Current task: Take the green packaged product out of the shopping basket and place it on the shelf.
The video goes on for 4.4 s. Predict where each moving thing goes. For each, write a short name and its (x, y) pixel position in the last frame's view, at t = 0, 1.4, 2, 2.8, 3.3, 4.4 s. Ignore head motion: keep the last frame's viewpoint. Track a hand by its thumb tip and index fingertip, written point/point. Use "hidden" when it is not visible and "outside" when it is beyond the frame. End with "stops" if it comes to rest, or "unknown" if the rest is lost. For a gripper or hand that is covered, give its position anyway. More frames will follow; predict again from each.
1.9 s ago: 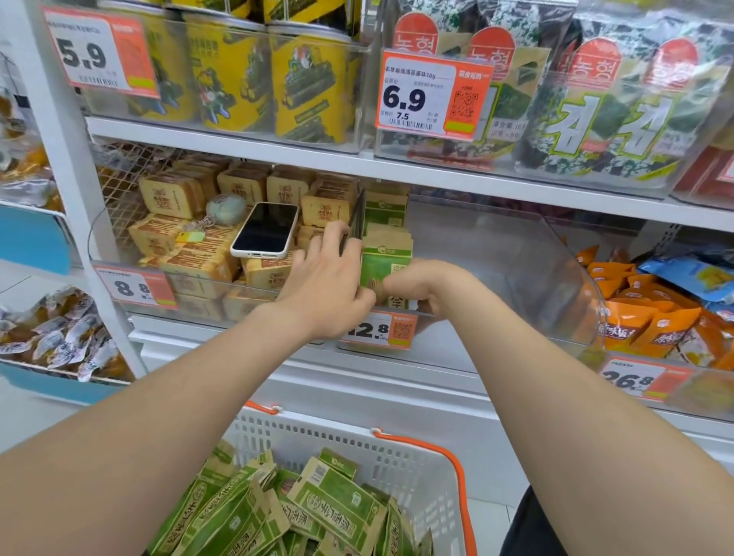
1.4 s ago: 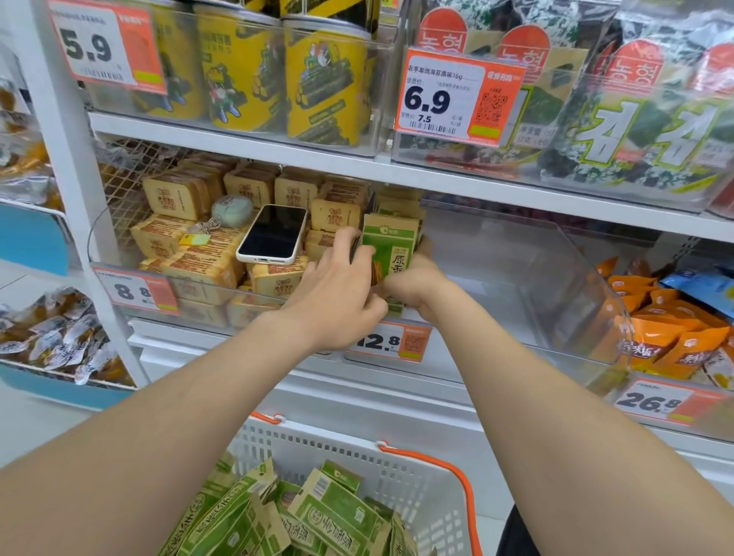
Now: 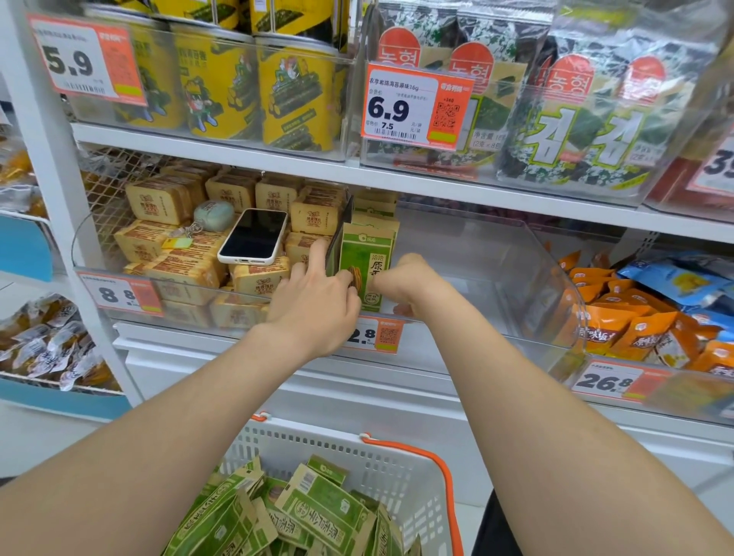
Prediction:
green sunflower seed packet: (365, 264) (360, 292) (360, 292) (360, 292) (360, 292) hidden
green sunflower seed packet: hidden hidden outside (336, 385) (395, 282) (363, 279)
left hand: (352, 286)/(346, 285) outside outside/(307, 536) (321, 390)/(322, 383) (328, 310)/(340, 302) (351, 292)/(339, 231)
right hand: (368, 280)/(379, 283) outside outside/(310, 516) (346, 371)/(343, 376) (405, 264)/(404, 280) (349, 315)/(356, 313)

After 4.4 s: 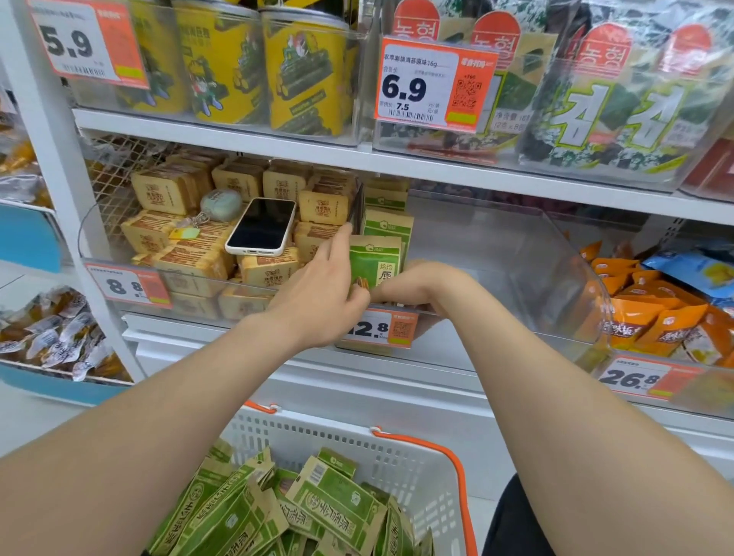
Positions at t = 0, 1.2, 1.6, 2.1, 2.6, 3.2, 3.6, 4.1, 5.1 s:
green sunflower seed packet: hidden hidden hidden hidden hidden hidden hidden (332, 452) (364, 362)
left hand: (363, 283)/(350, 220) (361, 283)/(351, 222) (359, 280)/(357, 298) (372, 295)/(346, 304) (334, 396)/(337, 381) (236, 548)/(288, 470) (257, 550)/(274, 533) (328, 408)/(315, 409) (305, 286)/(330, 333)
right hand: (361, 307)/(367, 305) (363, 291)/(364, 266) (359, 284)/(376, 270) (401, 262)/(410, 271) (386, 386)/(383, 385) (375, 527)/(372, 546) (357, 512)/(350, 525) (352, 451)/(355, 397) (376, 330)/(373, 325)

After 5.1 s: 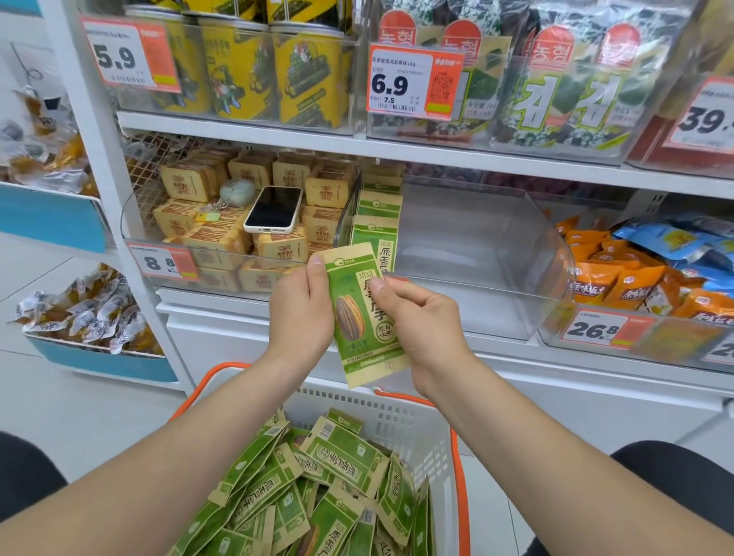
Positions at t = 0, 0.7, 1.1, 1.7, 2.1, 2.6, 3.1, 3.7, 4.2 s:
green sunflower seed packet: (362, 313) (411, 213) (378, 249) (368, 241) (377, 237) (375, 241) (372, 236) (374, 238) (377, 243)
left hand: (312, 251)/(334, 292) (343, 258)/(346, 225) (349, 263)/(348, 230) (348, 274)/(351, 252) (350, 277)/(352, 266) (349, 279)/(350, 275) (352, 287)/(355, 275) (351, 297)/(350, 269) (348, 302)/(346, 270)
right hand: (371, 285)/(369, 282) (429, 200)/(436, 187) (392, 252)/(394, 236) (362, 265)/(388, 253) (367, 262)/(426, 214) (357, 271)/(411, 216) (361, 270)/(381, 216) (352, 272)/(369, 254) (372, 238)/(381, 235)

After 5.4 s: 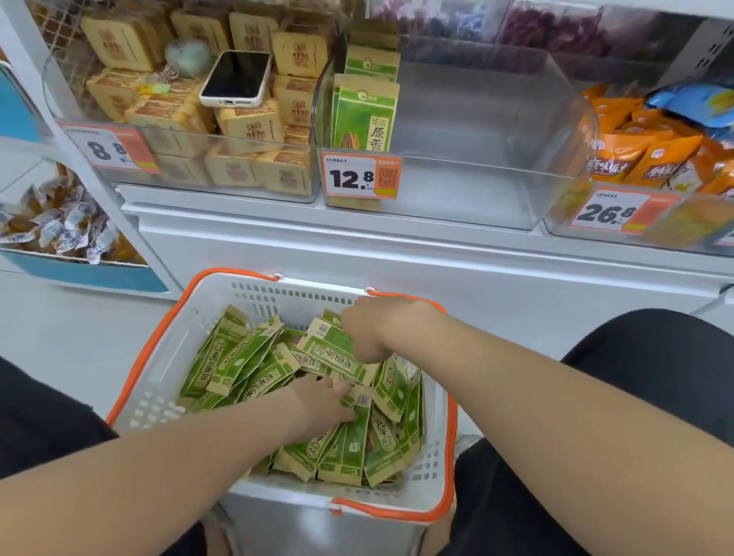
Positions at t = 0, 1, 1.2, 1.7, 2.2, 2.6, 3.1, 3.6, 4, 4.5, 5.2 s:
green sunflower seed packet: (310, 443) (367, 348) (378, 294) (399, 66) (366, 120) stops
green sunflower seed packet: (338, 351) (338, 351) (338, 351) (338, 351) (338, 351) (338, 351) (338, 351) (338, 351) (338, 351) (355, 366) (345, 269)
left hand: (307, 414)/(359, 407) (351, 325)/(346, 327) (354, 263)/(352, 267) (314, 154)/(333, 139) (331, 178)/(341, 146) (327, 192)/(340, 146) (333, 264)/(331, 265) (306, 366)/(335, 344) (315, 362)/(354, 340) (329, 390)/(351, 360) (357, 272)/(334, 290)
right hand: (371, 334)/(368, 338) (370, 323)/(375, 313) (355, 262)/(369, 266) (420, 34)/(423, 48) (390, 134)/(399, 149) (388, 136)/(401, 147) (359, 236)/(364, 236) (358, 310)/(355, 314) (370, 314)/(370, 317) (388, 306)/(389, 309) (327, 244)/(355, 271)

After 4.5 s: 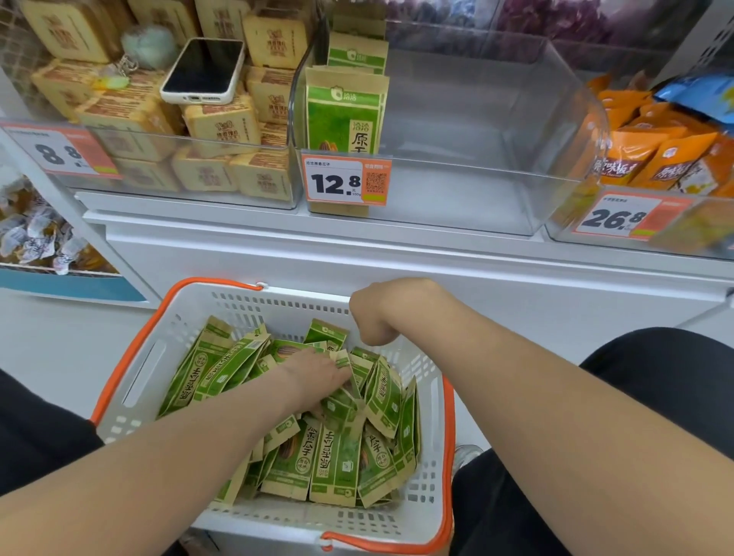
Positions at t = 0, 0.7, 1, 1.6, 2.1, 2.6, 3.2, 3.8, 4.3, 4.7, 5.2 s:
green sunflower seed packet: (345, 379) (316, 290) (336, 299) (305, 216) (352, 122) (366, 74) (328, 114) (350, 124) (354, 124) (349, 124) (340, 128)
left hand: (318, 405)/(341, 371) (344, 284)/(319, 306) (338, 273)/(348, 285) (246, 163)/(278, 186) (305, 75)/(327, 108) (299, 98)/(325, 70) (303, 44)/(328, 52) (368, 129)/(324, 53) (381, 133)/(335, 43) (373, 139)/(299, 22) (331, 153)/(321, 131)
right hand: (379, 319)/(379, 324) (309, 256)/(342, 284) (357, 272)/(350, 279) (312, 187)/(334, 202) (362, 114)/(377, 47) (389, 90)/(397, 43) (351, 102)/(377, 62) (374, 51)/(335, 74) (381, 40)/(347, 62) (364, 22)/(341, 44) (394, 44)/(365, 57)

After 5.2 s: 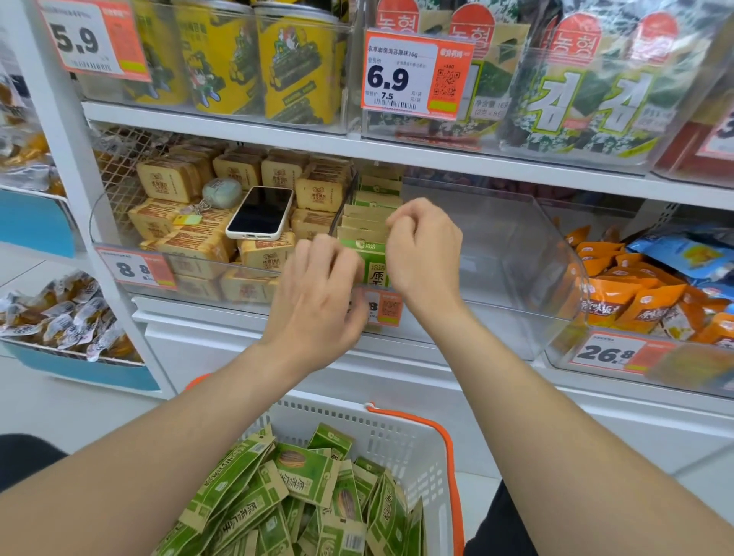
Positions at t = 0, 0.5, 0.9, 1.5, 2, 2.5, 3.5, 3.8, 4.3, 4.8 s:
green sunflower seed packet: hidden hidden (410, 548) (372, 504) (345, 384) (408, 211) (350, 264) (366, 260) (366, 265) (368, 268)
left hand: (356, 291)/(350, 274) (337, 515)/(337, 488) (317, 533)/(323, 525) (344, 452)/(346, 440) (321, 306)/(349, 327) (327, 272)/(339, 242) (334, 213)/(345, 219) (377, 237)/(369, 202) (394, 275)/(328, 194) (393, 277)/(362, 202)
right hand: (411, 218)/(388, 224) (382, 473)/(384, 484) outside/(387, 543) (386, 441)/(376, 442) (349, 352)/(347, 336) (423, 214)/(442, 191) (371, 267)/(370, 247) (430, 221)/(438, 216) (392, 191)/(365, 209) (405, 180)/(369, 203)

